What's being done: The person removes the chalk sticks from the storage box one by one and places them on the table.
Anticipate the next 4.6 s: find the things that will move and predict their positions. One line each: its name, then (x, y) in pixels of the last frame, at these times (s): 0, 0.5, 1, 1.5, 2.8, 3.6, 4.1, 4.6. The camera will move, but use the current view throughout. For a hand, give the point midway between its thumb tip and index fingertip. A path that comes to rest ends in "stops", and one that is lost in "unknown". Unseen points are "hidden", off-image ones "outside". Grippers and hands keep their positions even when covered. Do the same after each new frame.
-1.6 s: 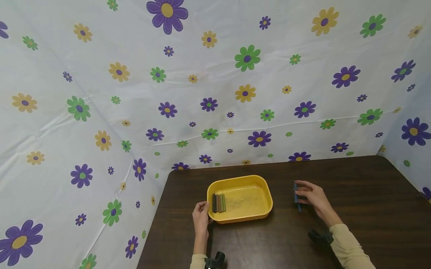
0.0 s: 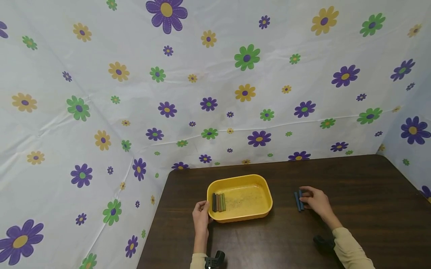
right hand: (303, 196) (303, 196) (302, 196) (301, 196) (303, 188) (300, 186) (296, 186) (289, 184)

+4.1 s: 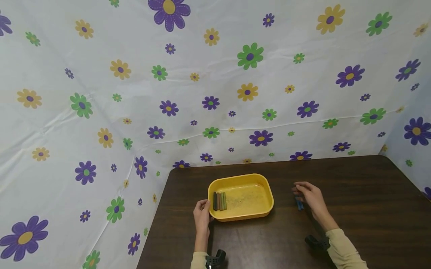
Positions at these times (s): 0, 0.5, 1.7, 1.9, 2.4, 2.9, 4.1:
right hand: (298, 186) (291, 184) (282, 185) (281, 185) (281, 187) (280, 189) (270, 186)

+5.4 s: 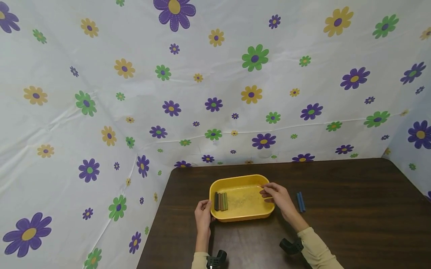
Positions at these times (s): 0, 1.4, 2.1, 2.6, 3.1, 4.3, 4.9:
right hand: (265, 189) (262, 190) (261, 191) (259, 191) (256, 191) (244, 194) (241, 195)

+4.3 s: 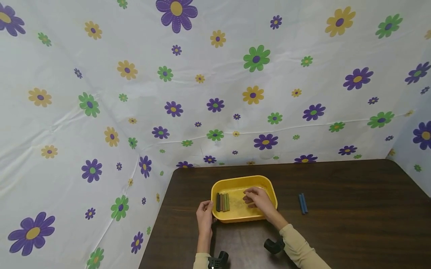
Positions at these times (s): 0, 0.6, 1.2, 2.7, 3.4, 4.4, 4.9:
right hand: (245, 195) (243, 196) (242, 197) (236, 196) (234, 195) (231, 194) (228, 195)

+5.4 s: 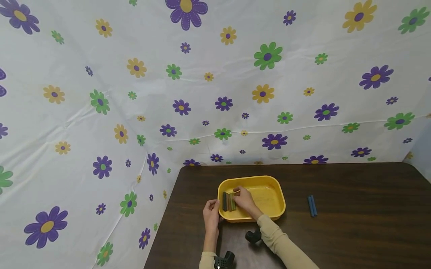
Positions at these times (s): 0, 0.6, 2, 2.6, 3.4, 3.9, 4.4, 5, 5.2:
yellow-green chalk stick: (234, 202) (234, 201) (233, 200) (238, 195) (258, 187) (271, 186) (285, 187) (300, 192) (306, 194)
right hand: (233, 196) (233, 199) (231, 200) (238, 193) (258, 184) (272, 182) (286, 183) (301, 188) (308, 191)

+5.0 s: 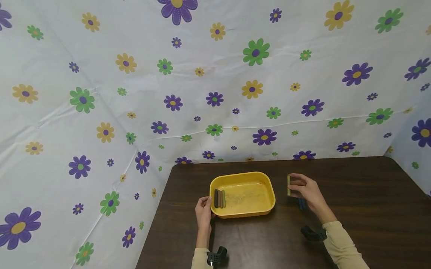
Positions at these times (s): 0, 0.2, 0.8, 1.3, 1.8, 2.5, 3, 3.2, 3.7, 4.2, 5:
yellow-green chalk stick: (289, 185) (294, 187) (306, 196) (306, 199) stops
right hand: (290, 182) (297, 184) (310, 193) (309, 195) (307, 195) (295, 180) (278, 176) (269, 178) (250, 182) (237, 186) (228, 194)

